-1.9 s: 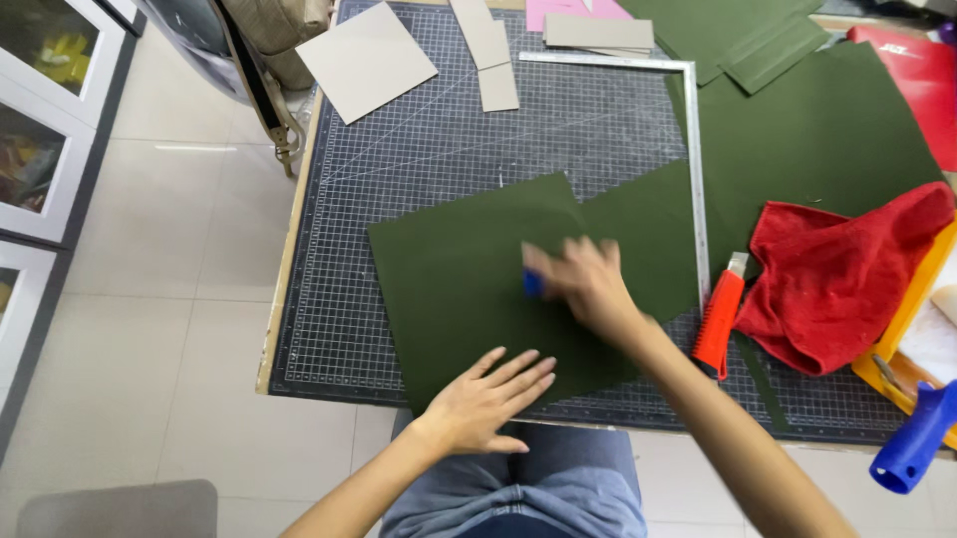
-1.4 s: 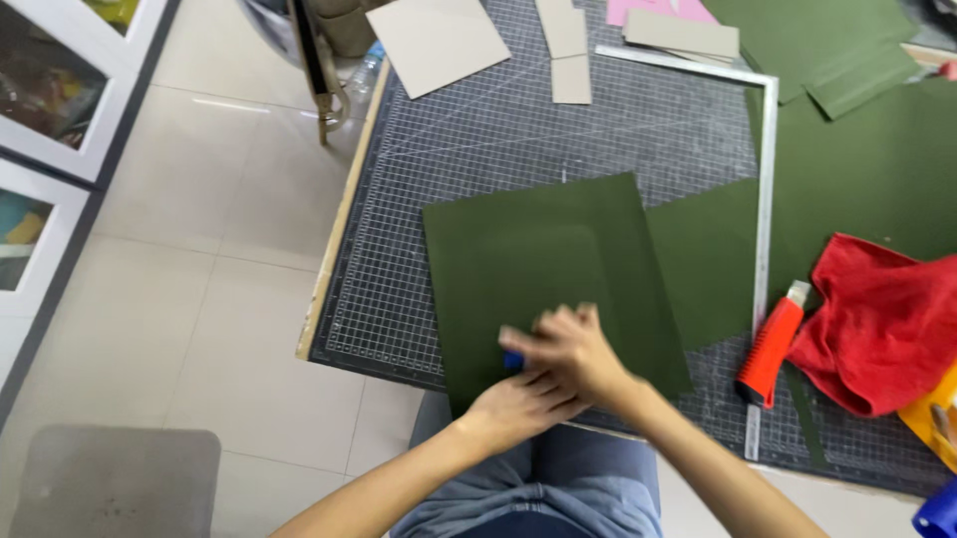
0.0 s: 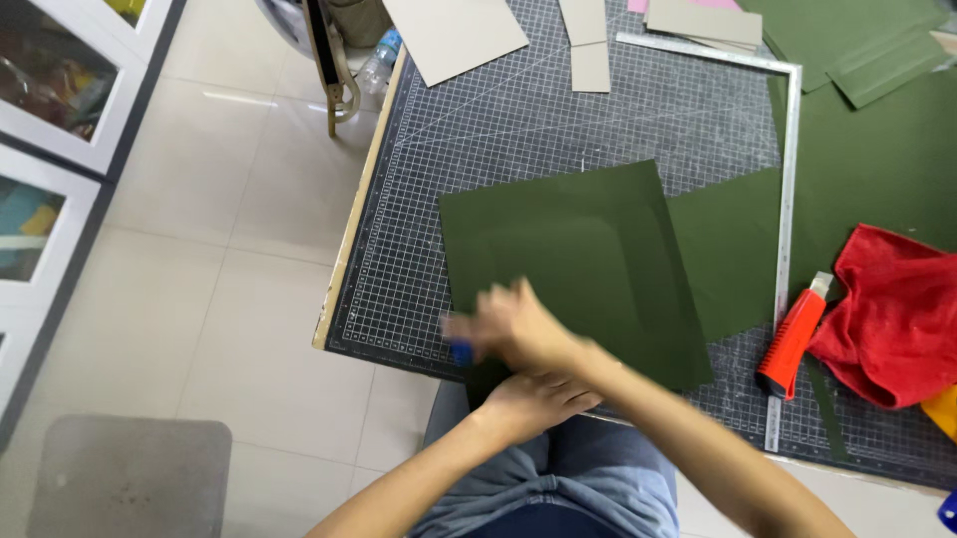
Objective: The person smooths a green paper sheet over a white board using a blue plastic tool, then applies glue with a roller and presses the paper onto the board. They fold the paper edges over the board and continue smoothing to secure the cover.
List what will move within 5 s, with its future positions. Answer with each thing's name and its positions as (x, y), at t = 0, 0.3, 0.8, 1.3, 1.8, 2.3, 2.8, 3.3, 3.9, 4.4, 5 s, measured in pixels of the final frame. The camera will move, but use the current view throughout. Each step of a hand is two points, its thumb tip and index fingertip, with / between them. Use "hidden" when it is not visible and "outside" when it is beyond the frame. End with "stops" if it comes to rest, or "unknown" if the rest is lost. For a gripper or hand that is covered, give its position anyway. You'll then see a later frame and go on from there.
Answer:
blue plastic squeegee: (462, 350) (465, 310) (517, 331) (544, 307) (578, 216) (634, 198) (666, 316) (687, 222) (672, 320) (633, 250) (586, 223)
left hand: (575, 405)/(608, 381) (568, 409)/(604, 389) (567, 408)/(609, 387) (569, 411)/(611, 390) (597, 418)/(605, 357) (612, 358)/(594, 295) (619, 356)/(635, 306) (630, 353)/(652, 308) (635, 352)/(634, 302) (620, 343)/(606, 293) (592, 282)/(587, 254)
right hand: (483, 335)/(447, 317) (494, 291)/(458, 263) (538, 310)/(502, 286) (572, 300)/(540, 269) (599, 232)/(580, 196) (638, 218)/(628, 180) (675, 319)/(671, 281) (678, 235)/(699, 200) (676, 329)/(675, 296) (650, 257)/(636, 228) (611, 241)/(602, 206)

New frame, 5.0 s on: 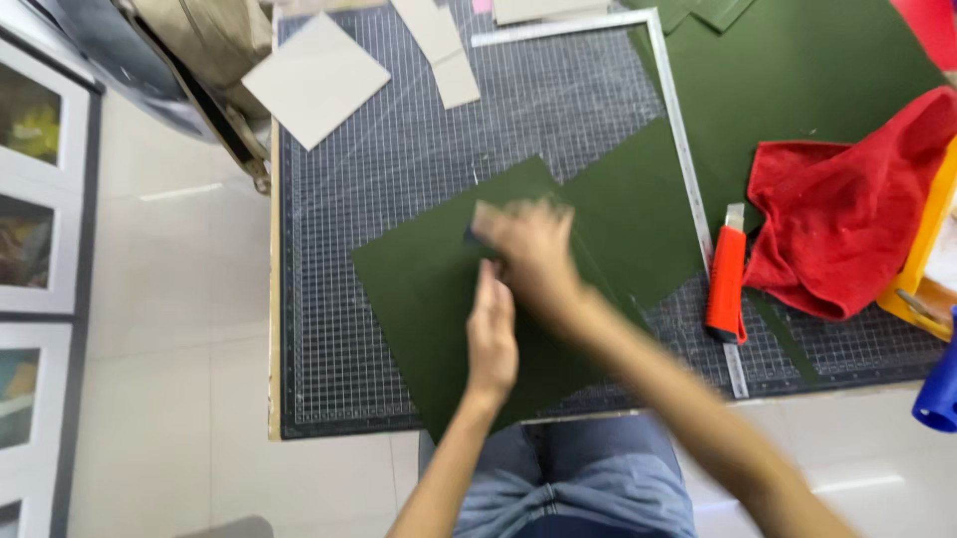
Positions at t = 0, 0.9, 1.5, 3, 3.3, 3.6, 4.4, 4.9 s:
blue plastic squeegee: (477, 235) (538, 182) (362, 287) (367, 306) (473, 292) (582, 329) (496, 175) (550, 353)
green paper-covered board: (498, 296) (498, 296) (498, 296) (456, 274) (455, 290) (470, 276) (479, 314) (479, 308)
left hand: (501, 290)/(494, 262) (533, 192)/(552, 153) (363, 294)/(381, 260) (355, 282)/(358, 266) (453, 275)/(454, 242) (450, 259)/(436, 209) (464, 320)/(411, 289) (465, 314)/(413, 286)
right hand: (509, 243)/(484, 214) (500, 317)/(501, 276) (501, 328)/(501, 286) (450, 275)/(413, 243) (462, 293)/(470, 241) (576, 313)/(562, 281) (500, 190)/(505, 156) (558, 361)/(558, 320)

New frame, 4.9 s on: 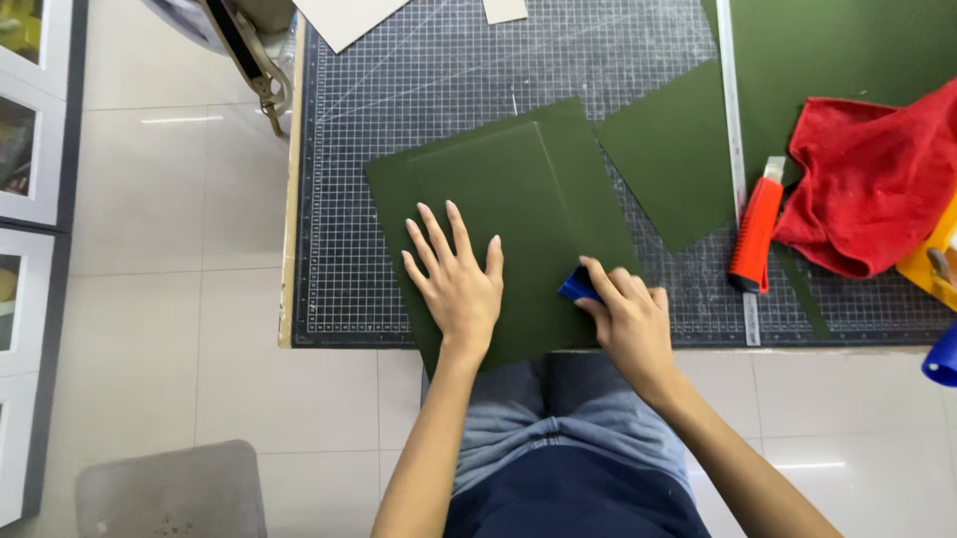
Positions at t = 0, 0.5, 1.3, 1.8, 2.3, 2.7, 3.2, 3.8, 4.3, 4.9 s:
blue plastic squeegee: (579, 285) (589, 202) (740, 329) (701, 333) (573, 187) (557, 95) (625, 239) (549, 208) (539, 200) (532, 228)
green paper-covered board: (505, 236) (505, 236) (511, 245) (511, 259) (462, 213) stops
left hand: (496, 239)/(448, 203) (588, 329)/(548, 243) (501, 185)/(468, 128) (461, 175)/(444, 155) (486, 238)/(435, 184) (564, 230)/(541, 177) (560, 226)/(528, 177) (531, 218)/(505, 178) (524, 221)/(499, 177) (479, 221)/(483, 194)
right hand: (586, 294)/(592, 253) (593, 214)/(598, 169) (729, 324)/(760, 284) (690, 331)/(712, 293) (585, 201)/(581, 161) (558, 111)/(561, 66) (623, 246)/(617, 204) (552, 204)/(542, 170) (547, 198)/(536, 166) (543, 228)/(530, 203)

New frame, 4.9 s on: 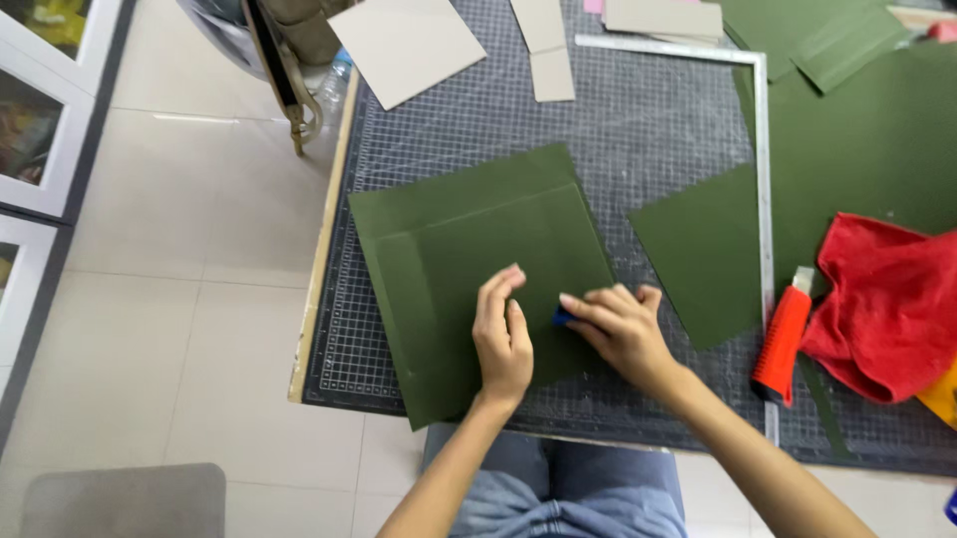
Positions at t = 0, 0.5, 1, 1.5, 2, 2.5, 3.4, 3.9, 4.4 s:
blue plastic squeegee: (564, 314) (499, 327) (430, 254) (409, 257) (382, 326) (379, 382) (584, 361) (532, 412) (508, 378)
green paper-covered board: (490, 281) (486, 312) (486, 309) (486, 308) (486, 308) (486, 308) (524, 318) (556, 319) (549, 319)
left hand: (517, 303)/(524, 276) (475, 424)/(536, 392) (509, 421)/(543, 395) (507, 418)/(539, 394) (513, 418)/(543, 393) (519, 436)/(547, 393) (433, 355)/(407, 345) (479, 358)/(471, 357) (476, 358)/(470, 350)
right hand: (573, 314)/(566, 290) (511, 311)/(495, 287) (448, 281)/(429, 254) (431, 281)/(411, 257) (401, 305)/(380, 287) (397, 374)/(369, 349) (578, 367)/(599, 328) (534, 423)/(547, 384) (508, 386)/(524, 345)

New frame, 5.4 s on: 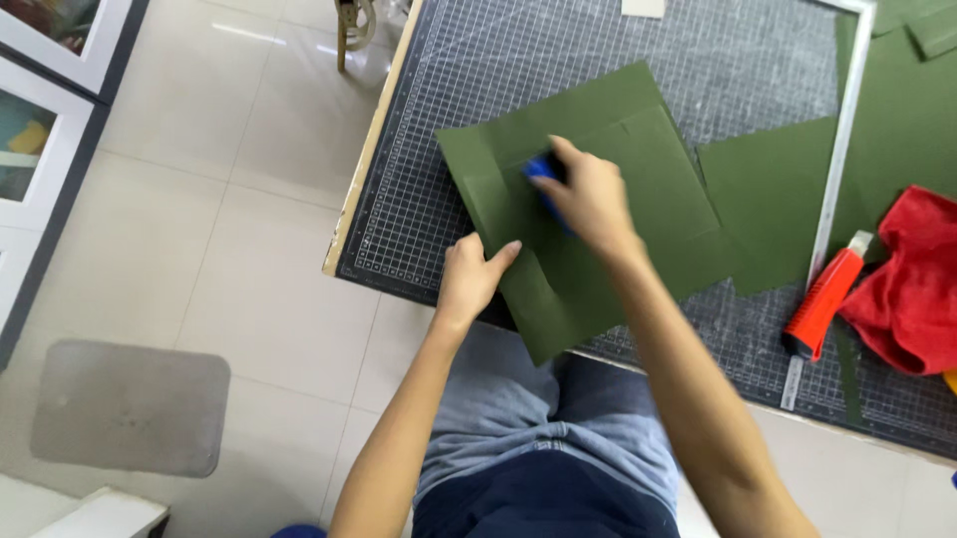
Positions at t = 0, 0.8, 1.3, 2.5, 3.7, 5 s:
blue plastic squeegee: (546, 182) (538, 226) (535, 240) (500, 249) (562, 251) (564, 269)
green paper-covered board: (586, 209) (594, 188) (595, 188) (606, 181) (630, 189) (602, 210)
left hand: (519, 239)/(500, 228) (535, 293)/(483, 182) (540, 295)/(477, 185) (545, 289)/(461, 219) (563, 276)/(539, 156) (508, 240)/(454, 184)
right hand: (537, 184)/(549, 141) (549, 219)/(534, 182) (548, 231)/(529, 200) (522, 249)/(493, 209) (581, 264)/(598, 214) (569, 281)/(562, 247)

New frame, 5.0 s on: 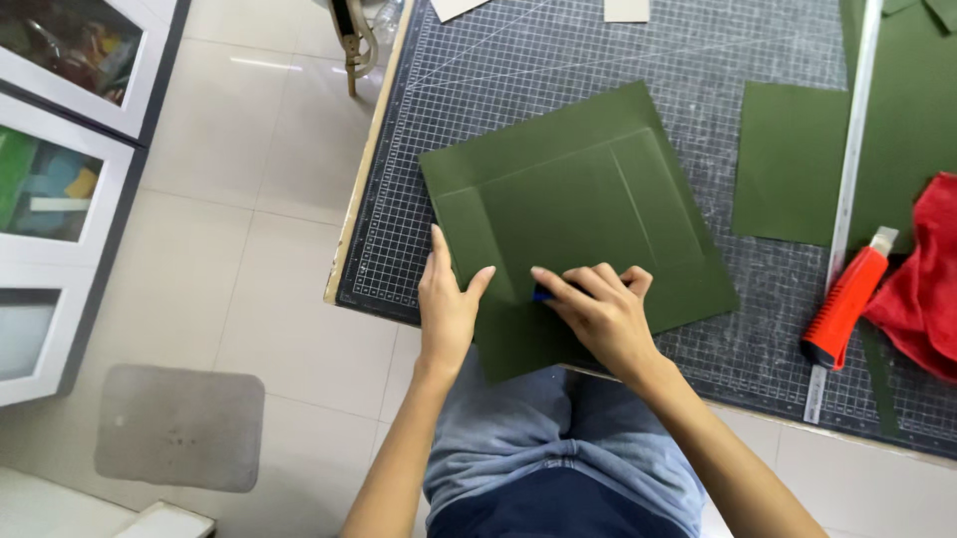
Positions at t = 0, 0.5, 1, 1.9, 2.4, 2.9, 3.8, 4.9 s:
blue plastic squeegee: (543, 293) (488, 215) (495, 239) (515, 306) (505, 298) (474, 308) (568, 285) (659, 251)
left hand: (488, 266)/(430, 216) (483, 269)/(435, 215) (479, 263)/(428, 216) (467, 272)/(443, 234) (455, 275)/(438, 239) (439, 285)/(417, 260) (511, 284)/(465, 235) (525, 295)/(468, 236)
right hand: (549, 304)/(538, 272) (496, 222)/(486, 194) (498, 240)/(489, 207) (517, 300)/(500, 269) (507, 300)/(489, 266) (482, 299)/(456, 270) (572, 276)/(561, 246) (657, 254)/(652, 226)

